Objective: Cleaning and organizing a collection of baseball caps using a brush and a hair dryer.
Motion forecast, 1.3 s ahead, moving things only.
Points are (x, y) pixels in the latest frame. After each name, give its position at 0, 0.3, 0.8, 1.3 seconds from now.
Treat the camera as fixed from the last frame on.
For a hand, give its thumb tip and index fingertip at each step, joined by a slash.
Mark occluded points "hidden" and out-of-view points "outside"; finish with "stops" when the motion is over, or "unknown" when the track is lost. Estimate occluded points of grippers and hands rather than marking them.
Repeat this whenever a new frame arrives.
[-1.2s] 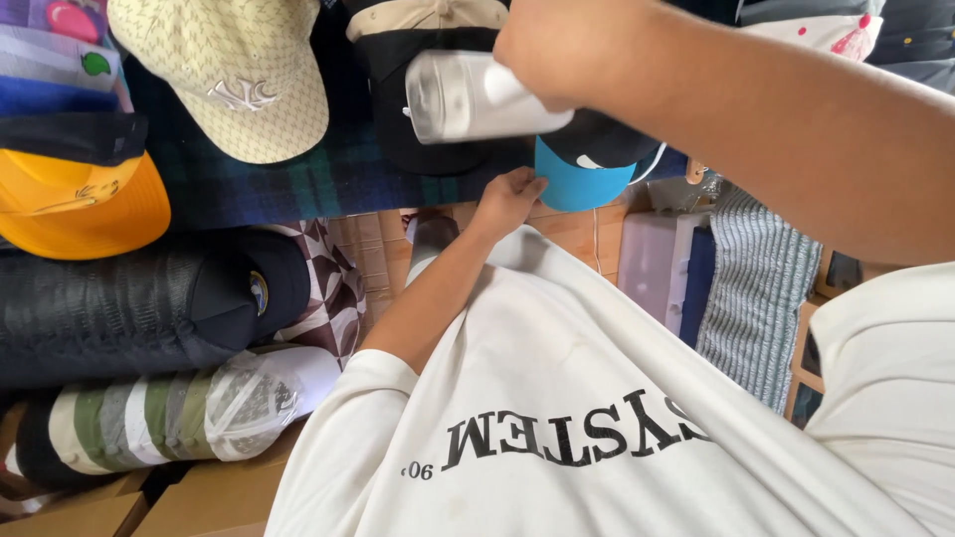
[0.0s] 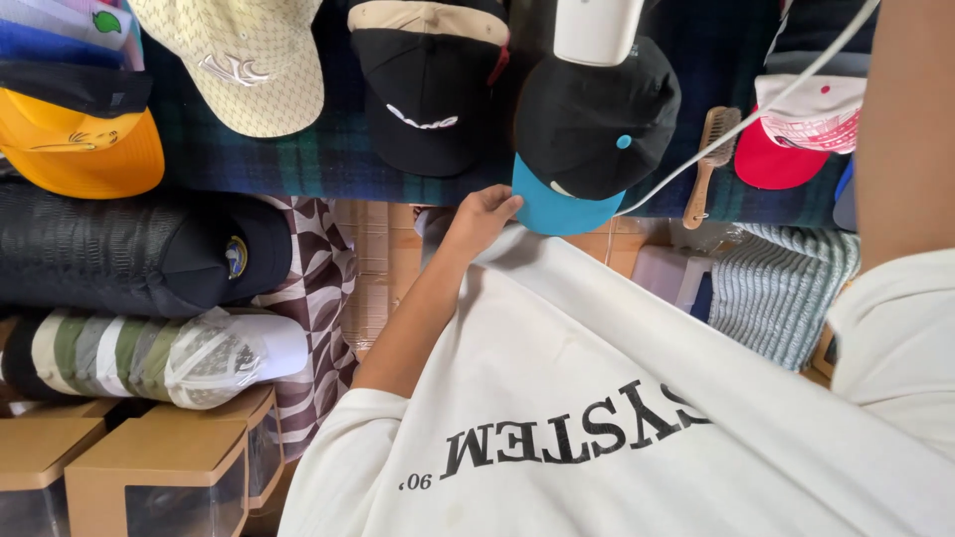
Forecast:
white hair dryer: (648, 35) (691, 18) (748, 60) (733, 120)
black cap with turquoise brim: (592, 134) (590, 135) (576, 130) (671, 122)
left hand: (525, 199)/(529, 200) (525, 195)/(526, 204) (528, 189)/(523, 195) (667, 82)/(672, 52)

